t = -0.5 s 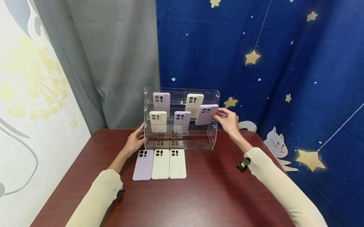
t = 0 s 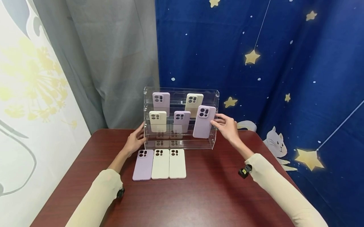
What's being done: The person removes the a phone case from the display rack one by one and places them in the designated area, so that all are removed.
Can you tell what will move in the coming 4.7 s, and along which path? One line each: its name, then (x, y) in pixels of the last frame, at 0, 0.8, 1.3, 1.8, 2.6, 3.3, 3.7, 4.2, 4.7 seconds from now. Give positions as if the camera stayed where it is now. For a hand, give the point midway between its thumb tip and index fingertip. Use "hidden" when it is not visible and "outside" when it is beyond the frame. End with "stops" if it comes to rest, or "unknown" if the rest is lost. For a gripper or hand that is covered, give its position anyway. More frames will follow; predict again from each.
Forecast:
purple phone case: (204, 122) (200, 143) (198, 152) (196, 157) (194, 162) stops
right hand: (209, 118) (204, 134) (201, 143) (198, 147) (196, 153) (195, 156) (196, 152) (196, 146) (194, 136)

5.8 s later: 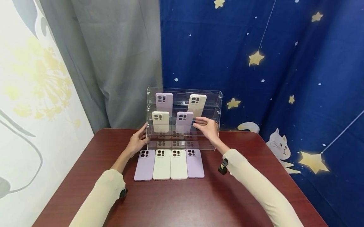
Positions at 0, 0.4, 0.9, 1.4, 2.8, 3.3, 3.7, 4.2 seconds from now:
purple phone case: (184, 122) (184, 123) (184, 122) (186, 120) (189, 114) (194, 119) (199, 124) (204, 133)
right hand: (191, 121) (188, 119) (187, 119) (189, 116) (193, 110) (199, 109) (204, 113) (209, 122)

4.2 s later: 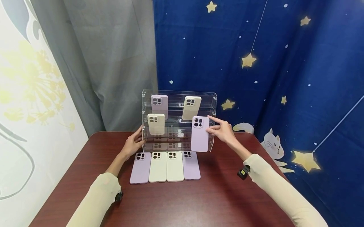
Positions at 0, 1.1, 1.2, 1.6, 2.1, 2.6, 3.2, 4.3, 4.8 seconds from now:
purple phone case: (200, 134) (207, 151) (207, 153) (208, 157) (208, 158) (208, 162) (207, 163) (204, 168) (204, 168)
right hand: (204, 123) (210, 140) (210, 142) (210, 146) (210, 148) (209, 152) (208, 155) (202, 144) (191, 133)

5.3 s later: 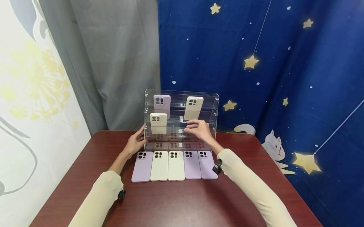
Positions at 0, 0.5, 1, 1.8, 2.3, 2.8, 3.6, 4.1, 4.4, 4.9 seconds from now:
cream phone case: (158, 124) (158, 124) (158, 124) (158, 123) (160, 119) (162, 116) (175, 113) (188, 117) (196, 121) (208, 131)
right hand: (182, 126) (170, 122) (162, 120) (160, 118) (163, 114) (164, 110) (179, 107) (192, 110) (201, 110) (213, 119)

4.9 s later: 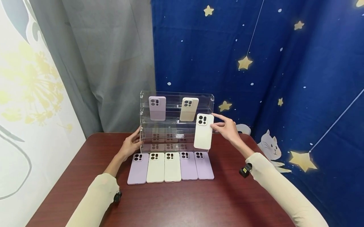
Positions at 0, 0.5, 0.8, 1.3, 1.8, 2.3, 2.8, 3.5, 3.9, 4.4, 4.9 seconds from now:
cream phone case: (204, 131) (213, 141) (218, 148) (221, 156) (220, 161) (219, 164) stops
right hand: (208, 119) (217, 129) (221, 136) (223, 144) (221, 150) (219, 154) (220, 156) (220, 146) (218, 136) (212, 124) (207, 117)

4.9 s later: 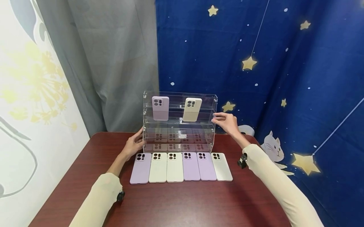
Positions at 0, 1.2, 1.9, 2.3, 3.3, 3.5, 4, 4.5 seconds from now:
cream phone case: (192, 109) (192, 109) (191, 109) (190, 109) (197, 102) (202, 100) (211, 98) (221, 105)
right hand: (210, 117) (198, 109) (195, 106) (193, 105) (201, 98) (206, 96) (216, 94) (227, 97)

